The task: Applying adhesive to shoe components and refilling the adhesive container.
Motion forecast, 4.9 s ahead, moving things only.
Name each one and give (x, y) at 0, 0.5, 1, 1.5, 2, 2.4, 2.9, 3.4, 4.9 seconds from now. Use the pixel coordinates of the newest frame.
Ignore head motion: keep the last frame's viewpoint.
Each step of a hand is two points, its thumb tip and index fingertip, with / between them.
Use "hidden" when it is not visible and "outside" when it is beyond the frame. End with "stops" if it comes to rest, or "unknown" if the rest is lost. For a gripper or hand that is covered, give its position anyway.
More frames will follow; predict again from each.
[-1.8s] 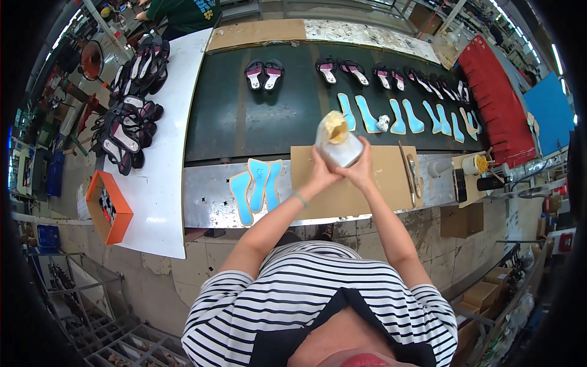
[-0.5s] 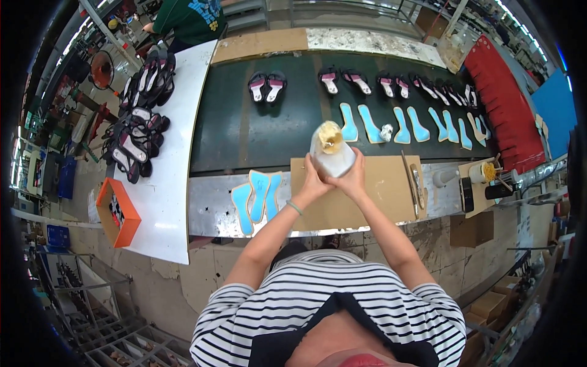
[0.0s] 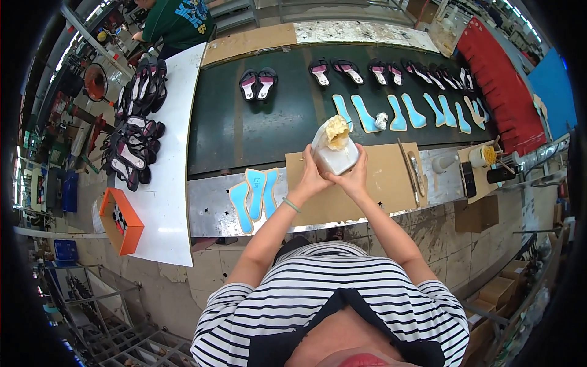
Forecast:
translucent plastic adhesive container: (335, 148) (353, 148) (328, 145) (341, 147) (343, 128) (333, 113) (327, 133) (342, 138) (343, 149)
left hand: (334, 177)/(310, 143) (352, 185)/(327, 146) (345, 179)/(314, 148) (353, 180)/(327, 146) (362, 150)/(334, 131) (340, 144)/(310, 113) (341, 162)/(309, 121) (345, 168)/(318, 134) (345, 176)/(319, 145)
right hand: (328, 173)/(358, 144) (342, 175)/(370, 150) (329, 176)/(353, 145) (340, 169)/(365, 138) (347, 151)/(360, 116) (327, 143)/(352, 108) (327, 155)/(354, 124) (333, 165)/(359, 135) (336, 171)/(361, 141)

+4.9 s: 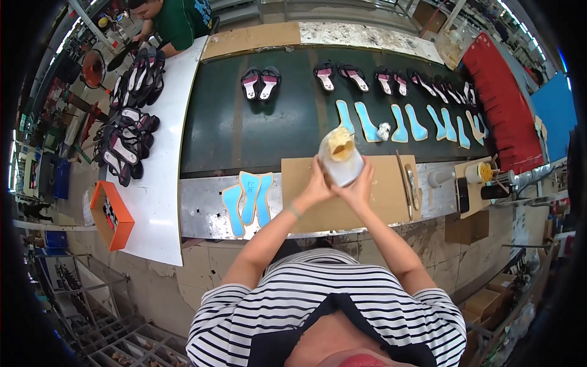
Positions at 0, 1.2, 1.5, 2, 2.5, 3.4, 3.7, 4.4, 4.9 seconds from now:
translucent plastic adhesive container: (340, 158) (342, 174) (340, 172) (353, 157) (334, 166) (341, 176) (343, 174) (336, 174) (356, 168)
left hand: (340, 186)/(316, 152) (352, 195)/(332, 159) (351, 198)/(326, 159) (356, 190)/(329, 156) (351, 197)/(320, 161) (350, 195)/(330, 163) (353, 196)/(332, 162) (319, 204)/(311, 162) (350, 194)/(331, 156)
right hand: (331, 180)/(360, 152) (341, 191)/(372, 163) (339, 194)/(368, 164) (343, 188)/(366, 159) (336, 194)/(360, 162) (340, 197)/(369, 167) (343, 196)/(373, 166) (338, 201)/(358, 157) (340, 193)/(366, 154)

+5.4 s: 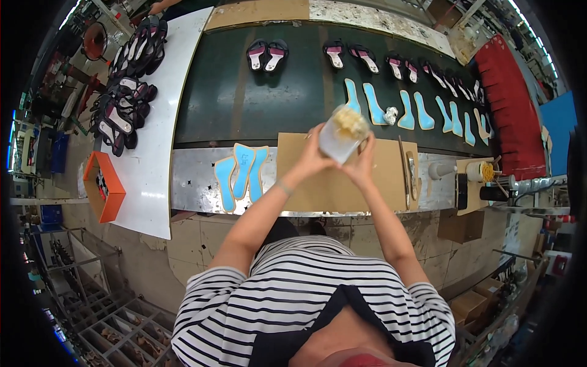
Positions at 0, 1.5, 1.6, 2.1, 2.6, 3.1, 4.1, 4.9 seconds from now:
translucent plastic adhesive container: (343, 135) (350, 150) (355, 151) (354, 165) (344, 148) (355, 166) (380, 157) (378, 162)
left hand: (343, 170)/(330, 130) (343, 154)/(341, 144) (346, 155)/(344, 145) (336, 172)/(331, 161) (330, 159)/(326, 148) (336, 174)/(332, 163) (300, 195)/(291, 167) (281, 186)/(278, 178)
right hand: (334, 167)/(368, 137) (337, 171)/(375, 156) (341, 170)/(377, 152) (341, 190)/(376, 161) (339, 179)/(368, 145) (347, 192)/(376, 159) (403, 171)/(386, 138) (398, 176)/(402, 173)

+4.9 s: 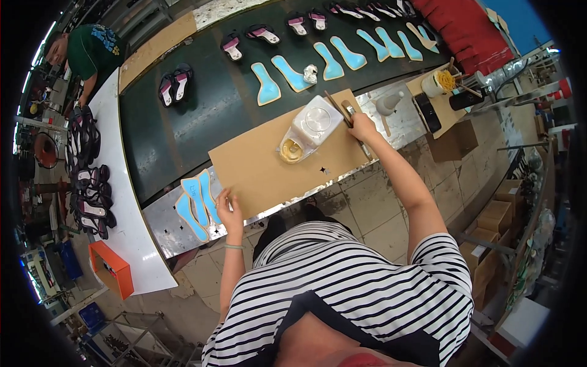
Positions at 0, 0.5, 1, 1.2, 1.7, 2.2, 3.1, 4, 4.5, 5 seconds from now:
long thin brush: (347, 123) (441, 121) (371, 138) (362, 154) (355, 130) (346, 143) stops
wide glue-stained brush: (349, 111) (349, 111) (349, 111) (349, 111) (349, 111) (354, 121) (289, 156) (163, 203) (177, 200) (226, 195)
light blue insole with marking: (196, 200) (196, 200) (196, 200) (196, 200) (193, 193) (197, 199) (188, 213) stops
light blue insole: (189, 217) (189, 217) (189, 217) (189, 217) (189, 217) (189, 217) (176, 211) stops
left hand: (235, 196)/(230, 190) (256, 194)/(241, 187) (238, 199)/(233, 196) (202, 194)/(199, 200) (208, 199)/(187, 184) (207, 199)/(196, 187) (170, 204)/(163, 198) (218, 173)/(216, 163) (260, 184)/(269, 167) (256, 183)/(275, 178)
right hand: (350, 130)/(354, 125) (458, 101)/(453, 96) (386, 129)/(375, 124) (377, 144)/(370, 139) (358, 142)/(367, 140) (370, 128)/(377, 123) (355, 153)/(350, 143) (294, 187)/(298, 173) (286, 183)/(290, 168) (258, 191)/(262, 178)

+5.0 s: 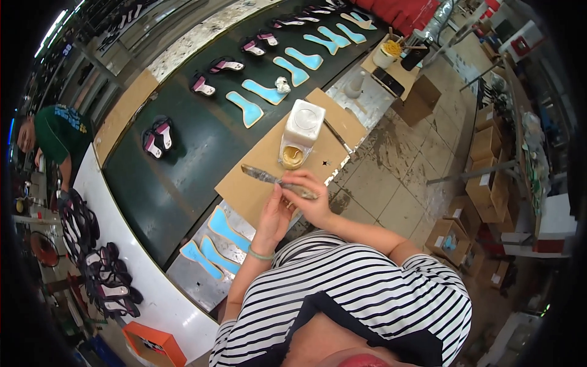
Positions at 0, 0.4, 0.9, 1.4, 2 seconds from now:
wide glue-stained brush: (278, 182) (232, 148) (264, 63) (269, 61) (274, 60)
crumpled white rag: (283, 85) (283, 85) (282, 87) (317, 26) (307, 64)
left hand: (279, 187)/(293, 179) (239, 158)/(243, 157) (271, 85)/(267, 88) (270, 86)/(266, 87) (272, 79)/(272, 80)
right hand: (285, 193)/(285, 179) (305, 109)/(303, 106) (282, 98)/(280, 81) (328, 23)/(318, 19) (309, 60)/(305, 51)

